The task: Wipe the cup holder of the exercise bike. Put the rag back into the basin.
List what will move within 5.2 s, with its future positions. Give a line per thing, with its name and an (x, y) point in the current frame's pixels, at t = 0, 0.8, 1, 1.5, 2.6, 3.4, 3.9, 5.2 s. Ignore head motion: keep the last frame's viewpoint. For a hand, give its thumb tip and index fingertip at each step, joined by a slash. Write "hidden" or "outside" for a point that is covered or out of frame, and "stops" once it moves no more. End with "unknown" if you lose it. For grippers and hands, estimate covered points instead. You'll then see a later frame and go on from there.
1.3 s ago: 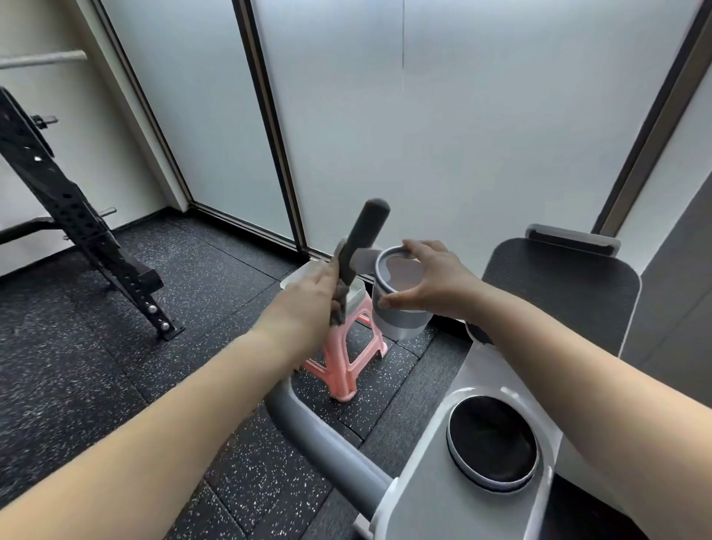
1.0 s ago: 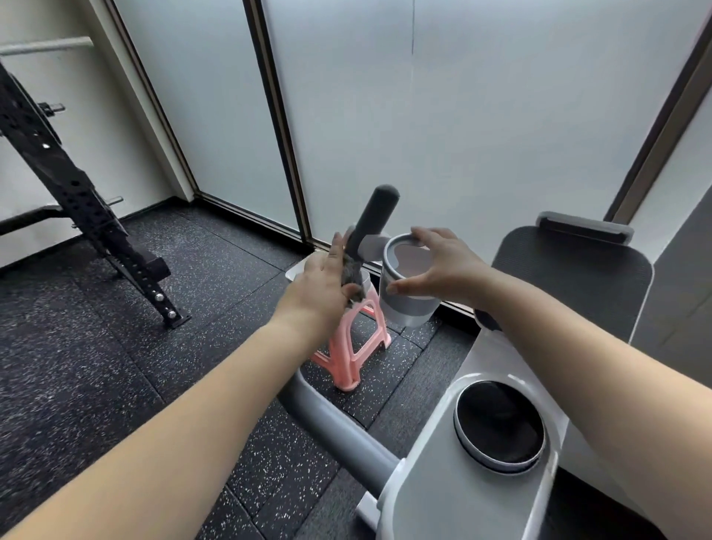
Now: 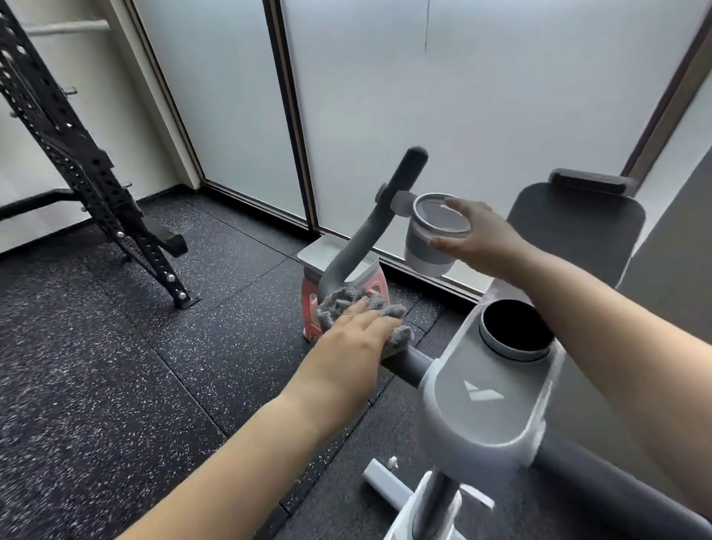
grey cleaning rag: (365, 317) (620, 447) outside hidden hidden hidden hidden hidden
left hand: (380, 332)/(403, 298) (608, 367)/(640, 364) (700, 454)/outside unknown
right hand: (428, 240)/(444, 198) (674, 430)/(665, 441) outside unknown

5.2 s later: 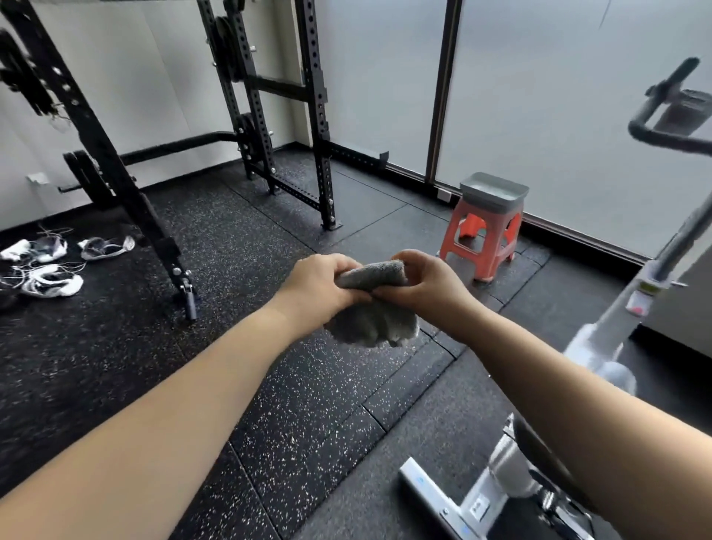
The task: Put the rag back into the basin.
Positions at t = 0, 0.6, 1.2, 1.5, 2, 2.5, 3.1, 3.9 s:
grey cleaning rag: (373, 306) (305, 197) (390, 168) (408, 158) (444, 138) (498, 119) (503, 131) (494, 190)
left hand: (371, 298)/(368, 272) (305, 189)/(301, 192) (391, 160)/(399, 145) (407, 148)/(416, 140) (444, 138)/(451, 131) (494, 117)/(500, 109) (497, 131)/(502, 127) (489, 191)/(493, 184)
right hand: (374, 294)/(383, 276) (401, 218)/(402, 210) (456, 180)/(456, 174) (472, 167)/(474, 163) (493, 150)/(499, 148) (513, 125)/(517, 135) (510, 130)/(518, 123) (494, 193)/(503, 191)

